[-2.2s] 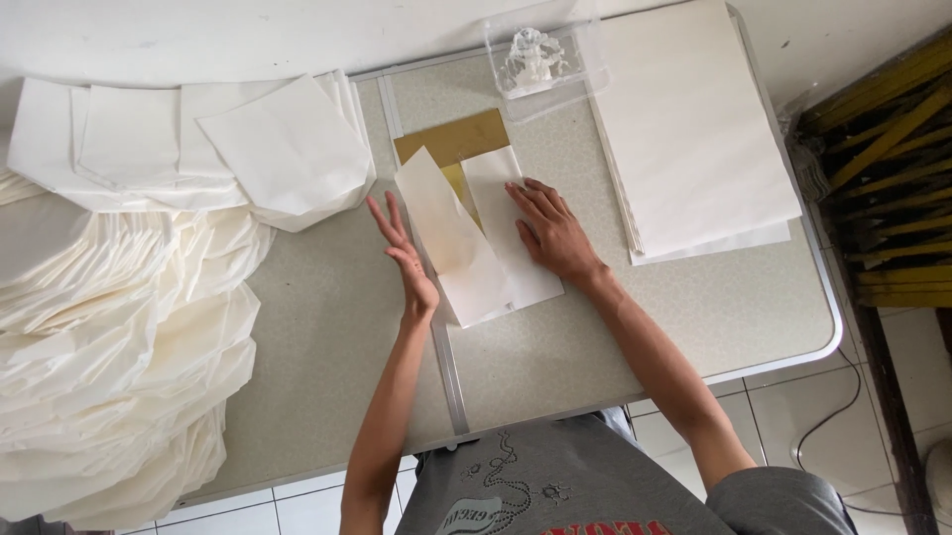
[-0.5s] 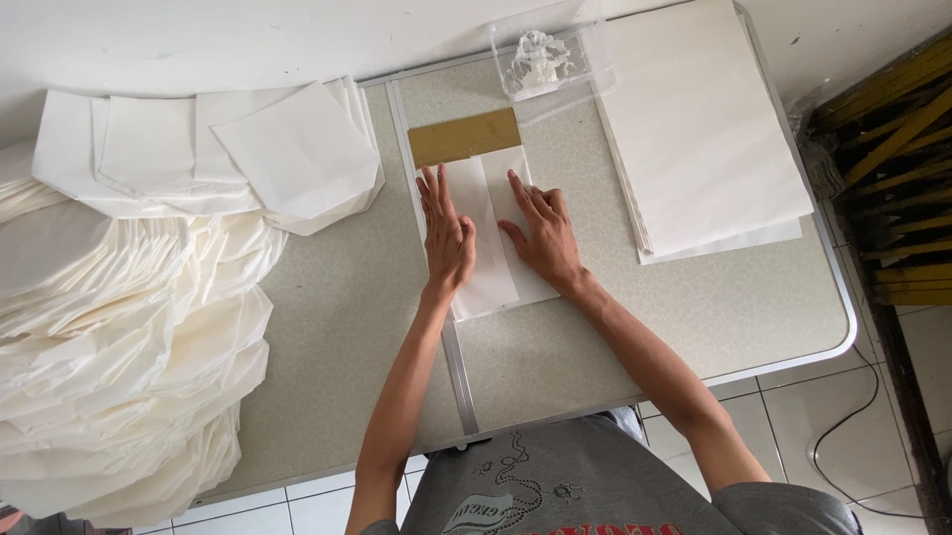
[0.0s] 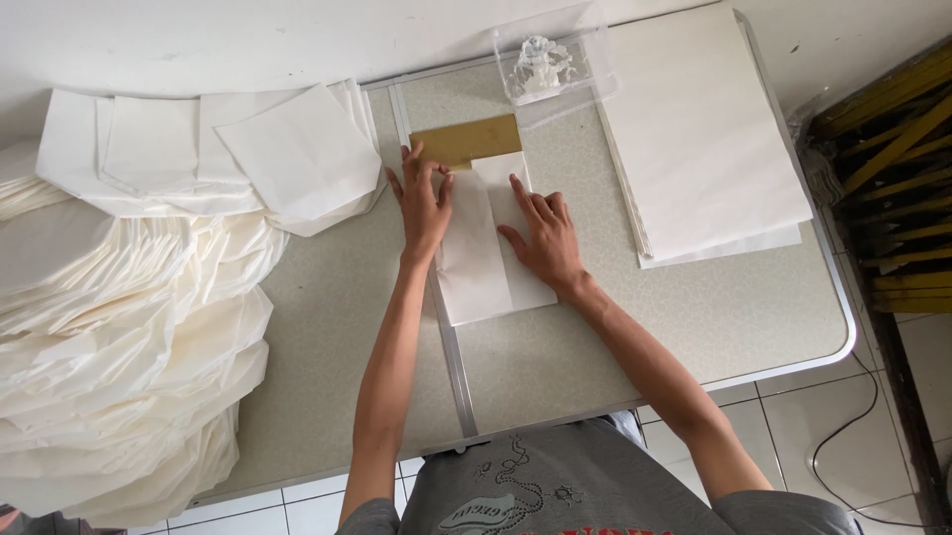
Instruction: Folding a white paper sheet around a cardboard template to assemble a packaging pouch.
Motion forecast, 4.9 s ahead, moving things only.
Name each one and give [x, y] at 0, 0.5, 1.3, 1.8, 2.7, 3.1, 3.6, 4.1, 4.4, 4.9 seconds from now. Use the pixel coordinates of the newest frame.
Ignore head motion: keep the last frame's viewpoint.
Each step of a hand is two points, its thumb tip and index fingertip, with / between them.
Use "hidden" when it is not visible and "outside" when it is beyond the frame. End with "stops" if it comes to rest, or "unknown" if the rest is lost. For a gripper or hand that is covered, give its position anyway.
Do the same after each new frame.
left hand: [449, 174]/[440, 161] [415, 162]/[414, 146] [451, 171]/[446, 165] [454, 171]/[446, 166] [474, 177]/[455, 158] [491, 252]/[473, 211] [514, 304]/[474, 216] [490, 197]/[479, 166] [500, 208]/[473, 159] [495, 207]/[445, 139]
right hand: [504, 225]/[512, 178] [512, 193]/[501, 149] [506, 195]/[491, 160] [506, 195]/[491, 160] [505, 194]/[494, 160] [506, 193]/[495, 156] [503, 182]/[492, 146] stops

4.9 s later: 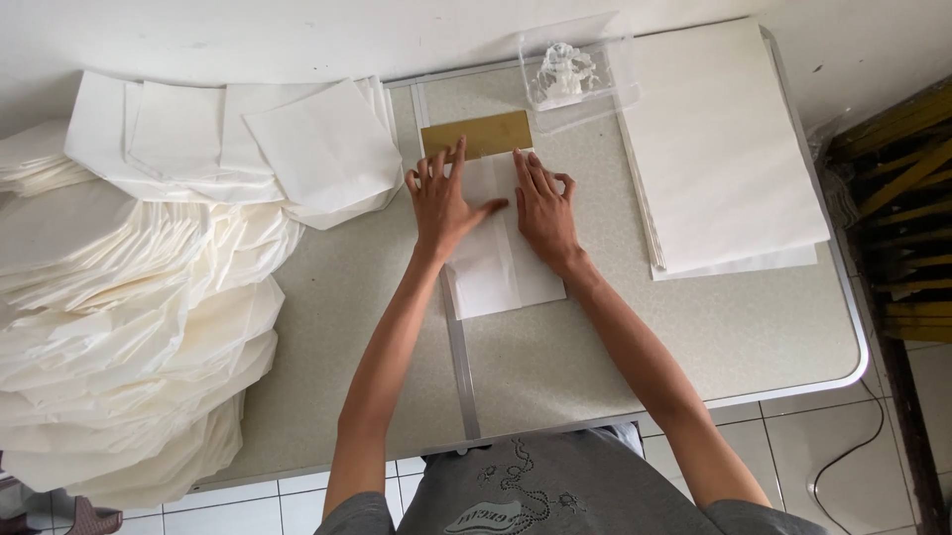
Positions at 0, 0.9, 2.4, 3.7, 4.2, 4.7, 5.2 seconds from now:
white paper sheet: [495, 233] [491, 220] stops
left hand: [509, 209]/[464, 140] [469, 167]/[465, 145] [470, 161]/[467, 142] [509, 183]/[498, 148] [525, 201]/[529, 163] [548, 219]/[533, 163] [549, 223]/[535, 168]
right hand: [519, 187]/[513, 152] [437, 241]/[461, 150] [453, 268]/[469, 182] [526, 242]/[558, 152] [543, 223]/[561, 147] [536, 258]/[549, 154] [549, 267]/[547, 164]

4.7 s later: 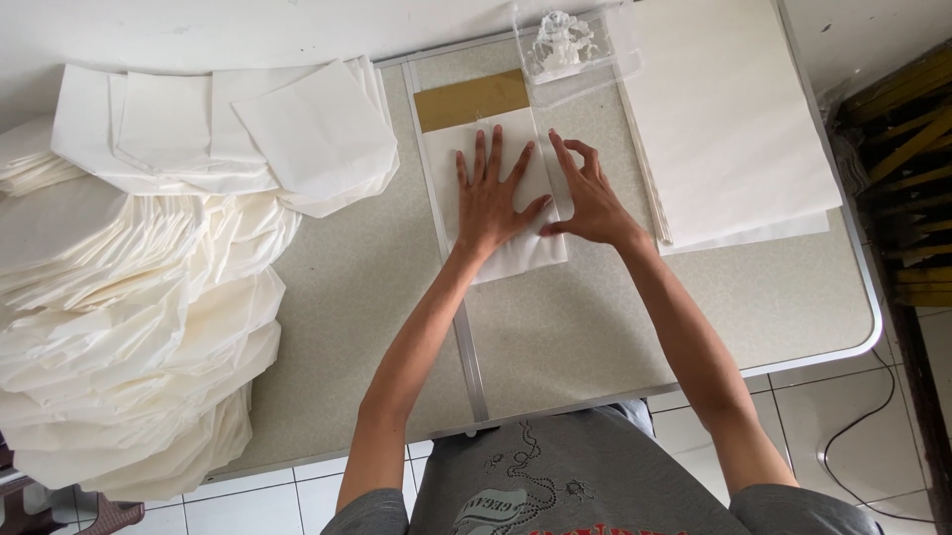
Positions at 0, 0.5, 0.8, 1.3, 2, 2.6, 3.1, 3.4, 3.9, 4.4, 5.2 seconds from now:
brown cardboard template: [472, 100] [472, 100] [472, 100] [472, 100] [472, 100] [463, 105] [483, 103] [477, 103] [466, 98] [454, 110] [460, 105]
left hand: [551, 200]/[533, 142] [552, 204]/[535, 147] [552, 204]/[535, 147] [538, 189]/[527, 145] [514, 252]/[489, 187] [465, 218]/[426, 202] [466, 227]/[457, 218] [466, 226]/[460, 223] [464, 225]/[470, 183] [494, 193]/[498, 157] [510, 170]/[517, 139]
right hand: [539, 240]/[550, 132] [553, 249]/[548, 142] [562, 277]/[544, 167] [543, 245]/[549, 140] [528, 248]/[554, 151] [528, 206]/[568, 150] [552, 207]/[572, 147] [546, 206]/[569, 144] [525, 186]/[549, 118] [528, 159]/[548, 101] [534, 264]/[533, 162]

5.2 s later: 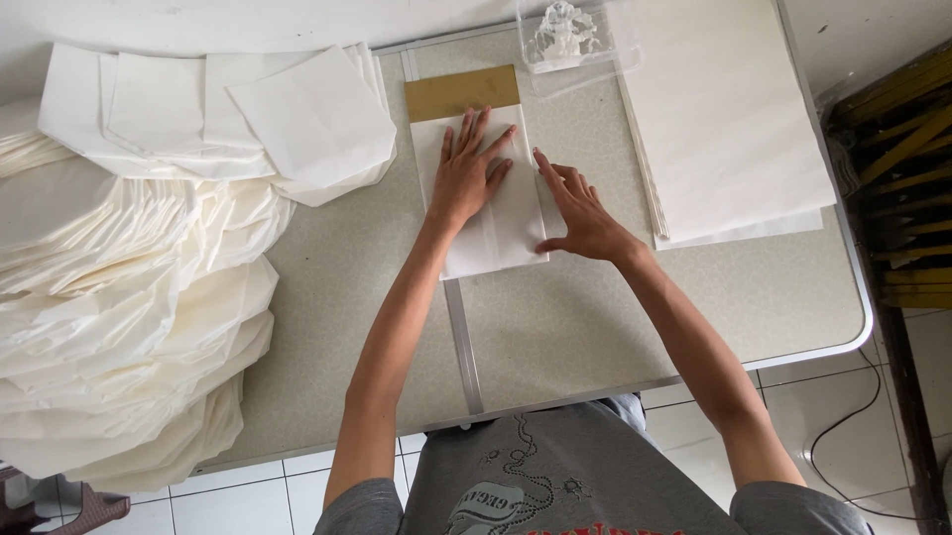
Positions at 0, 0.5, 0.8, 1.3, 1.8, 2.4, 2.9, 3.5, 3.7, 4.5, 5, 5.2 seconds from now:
left hand: [510, 162]/[517, 131] [469, 166]/[475, 134] [472, 157]/[476, 121] [476, 156]/[476, 122] [475, 200]/[476, 200] [483, 220]/[490, 218] [474, 222]/[489, 214] [450, 227]/[458, 221] [453, 223]/[461, 218] [441, 221]/[449, 223] [445, 227]/[451, 228] [448, 221]/[454, 224]
right hand: [534, 256]/[534, 154] [493, 228]/[501, 137] [438, 214]/[445, 124] [452, 277]/[460, 171] [521, 194]/[504, 155] [526, 197]/[506, 163] [509, 191]/[482, 165] [548, 184]/[515, 154] [532, 189]/[500, 156] [555, 185]/[520, 157] [557, 191]/[528, 160] [564, 191]/[538, 156]

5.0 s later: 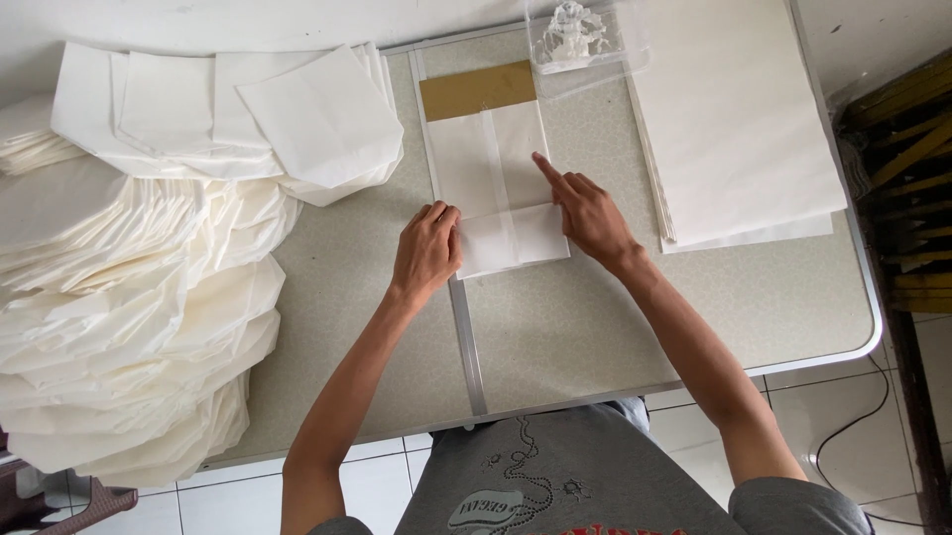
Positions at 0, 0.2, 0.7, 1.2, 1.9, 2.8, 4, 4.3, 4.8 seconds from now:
left hand: [451, 227]/[458, 228] [455, 222]/[461, 224] [495, 221]/[502, 217] [483, 210]/[493, 210] [462, 223]/[477, 221] [471, 232]/[486, 218] [478, 236]/[480, 224] [478, 219]/[478, 228] [476, 218]/[469, 220]
right hand: [564, 193]/[535, 161] [572, 193]/[545, 157] [522, 201]/[497, 165] [514, 204]/[485, 168] [535, 201]/[502, 169] [513, 210]/[479, 171] [542, 260]/[507, 211] [533, 240]/[500, 185] [516, 203]/[502, 145]

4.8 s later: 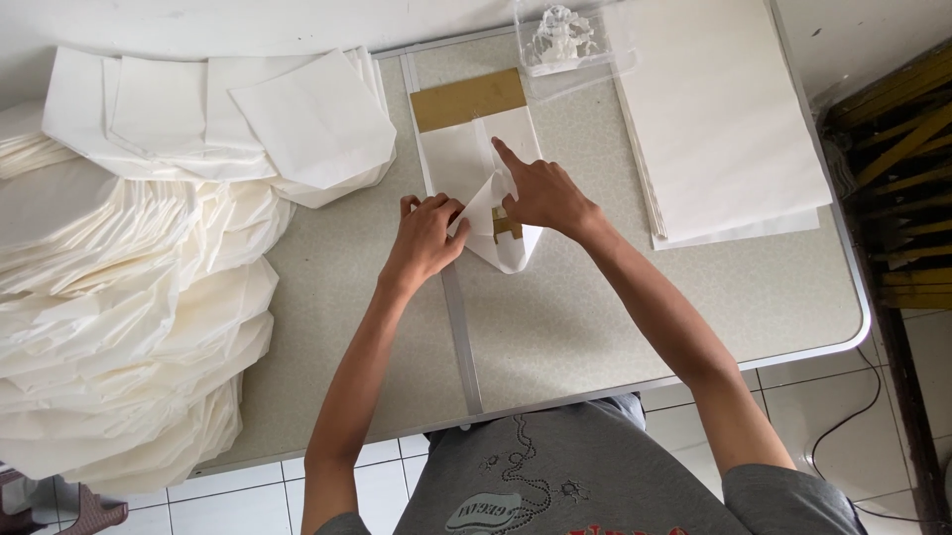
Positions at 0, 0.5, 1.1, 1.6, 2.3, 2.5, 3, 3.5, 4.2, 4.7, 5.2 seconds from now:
left hand: [471, 217]/[464, 220] [501, 183]/[501, 173] [501, 183]/[503, 178] [504, 191]/[505, 183] [504, 196]/[505, 187] [504, 197]/[505, 188] [504, 198]/[505, 189] [510, 199]/[509, 186] [509, 200]/[510, 191] [511, 201]/[510, 181] [461, 208]/[467, 239]
right hand: [510, 202]/[495, 145] [505, 193]/[500, 135] [507, 190]/[510, 173] [516, 196]/[504, 180] [516, 198]/[508, 186] [517, 199]/[505, 187] [518, 202]/[510, 186] [518, 204]/[517, 168] [519, 205]/[522, 166] [516, 206]/[522, 164] [554, 208]/[516, 170]

